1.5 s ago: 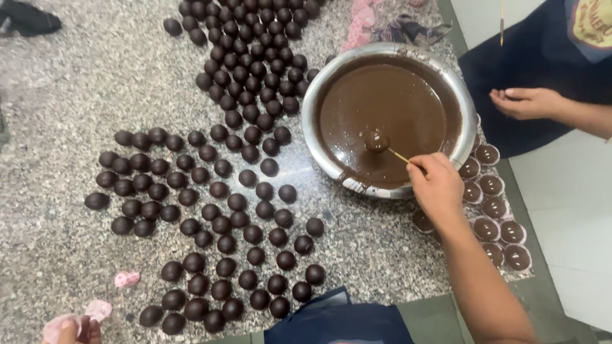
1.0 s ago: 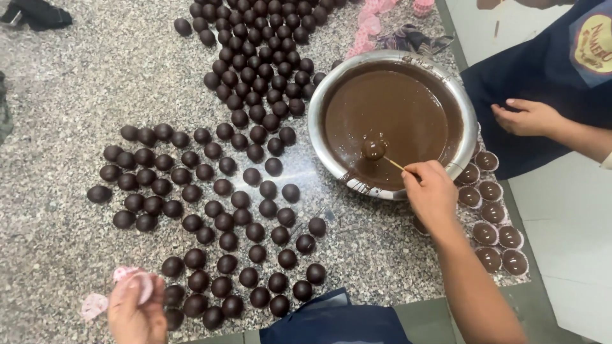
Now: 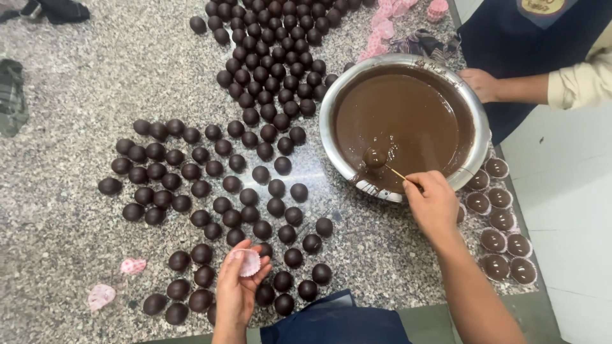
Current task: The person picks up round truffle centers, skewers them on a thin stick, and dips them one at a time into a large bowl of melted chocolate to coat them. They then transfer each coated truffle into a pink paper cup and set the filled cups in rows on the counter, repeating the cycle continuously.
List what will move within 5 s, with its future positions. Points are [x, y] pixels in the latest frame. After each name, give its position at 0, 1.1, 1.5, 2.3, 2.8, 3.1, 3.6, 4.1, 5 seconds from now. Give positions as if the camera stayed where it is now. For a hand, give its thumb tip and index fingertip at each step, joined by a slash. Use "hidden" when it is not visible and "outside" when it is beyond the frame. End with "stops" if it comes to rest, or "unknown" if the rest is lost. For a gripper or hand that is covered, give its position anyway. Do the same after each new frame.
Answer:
thin wooden skewer: [398, 174] [386, 182] [356, 203] [342, 226] [342, 229] [341, 226] [346, 230] [350, 223] [343, 223]
chocolate-coated truffle: [375, 158] [358, 168] [329, 191] [315, 215] [315, 217] [313, 213] [319, 217] [322, 211] [317, 211]
pink paper cup: [248, 262] [298, 235] [309, 218] [312, 215] [316, 221] [312, 220] [313, 232] [311, 221] [312, 214]
left hand: [237, 254]/[248, 242] [283, 225]/[299, 223] [286, 206]/[309, 204] [291, 211]/[311, 209] [295, 209]/[315, 209] [294, 210]/[315, 203] [298, 225]/[314, 221] [290, 213]/[315, 207] [289, 211]/[314, 205]
right hand: [407, 182]/[409, 179] [392, 190]/[395, 186] [367, 211]/[368, 205] [352, 235]/[353, 229] [351, 237]/[352, 232] [350, 234]/[352, 229] [355, 239]/[355, 236] [359, 233]/[360, 230] [354, 232]/[355, 227]

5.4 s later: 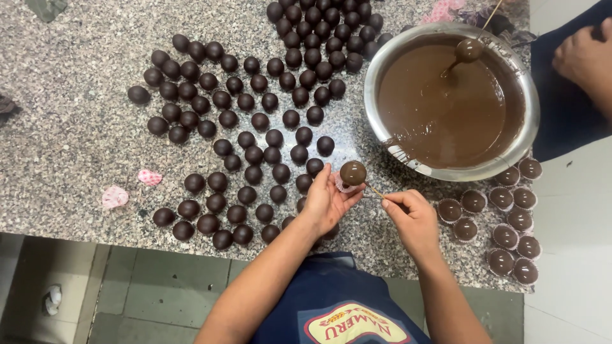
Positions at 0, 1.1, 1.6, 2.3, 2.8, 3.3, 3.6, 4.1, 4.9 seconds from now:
thin wooden skewer: [377, 193] [343, 216] [233, 247] [58, 256] outside outside outside outside outside
chocolate-coated truffle: [353, 173] [315, 199] [205, 242] [38, 263] outside outside outside outside outside
pink paper cup: [347, 182] [316, 201] [206, 244] [39, 264] outside outside outside outside outside
left hand: [326, 166]/[353, 169] [289, 195]/[314, 190] [179, 246]/[207, 229] [18, 303]/[51, 274] outside outside outside outside outside
right hand: [384, 204]/[386, 200] [350, 223]/[352, 218] [244, 252]/[246, 246] [65, 256]/[73, 252] outside outside outside outside outside

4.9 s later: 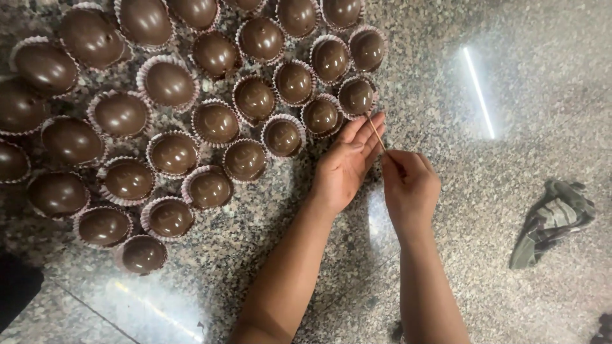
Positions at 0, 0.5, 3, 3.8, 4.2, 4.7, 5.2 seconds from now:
thin wooden skewer: [378, 136] [379, 142] outside outside outside outside outside
left hand: [355, 144]/[369, 112] [355, 141]/[370, 111] outside outside outside outside outside
right hand: [386, 159]/[391, 152] [389, 168]/[393, 163] outside outside outside outside outside

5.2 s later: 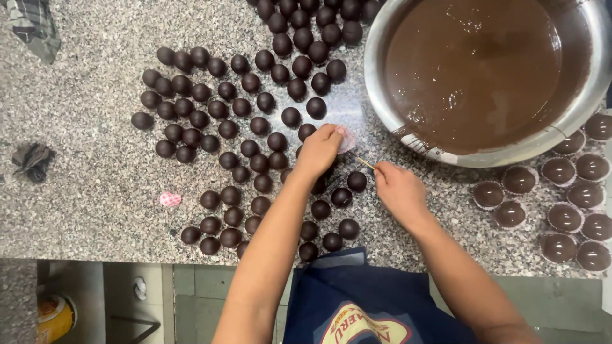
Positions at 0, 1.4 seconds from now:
thin wooden skewer: [366, 163] [449, 100]
pale pink paper cup: [344, 140] [224, 238]
left hand: [341, 129]/[341, 131] [218, 232]/[228, 220]
right hand: [377, 169]/[375, 166] [465, 112]/[467, 107]

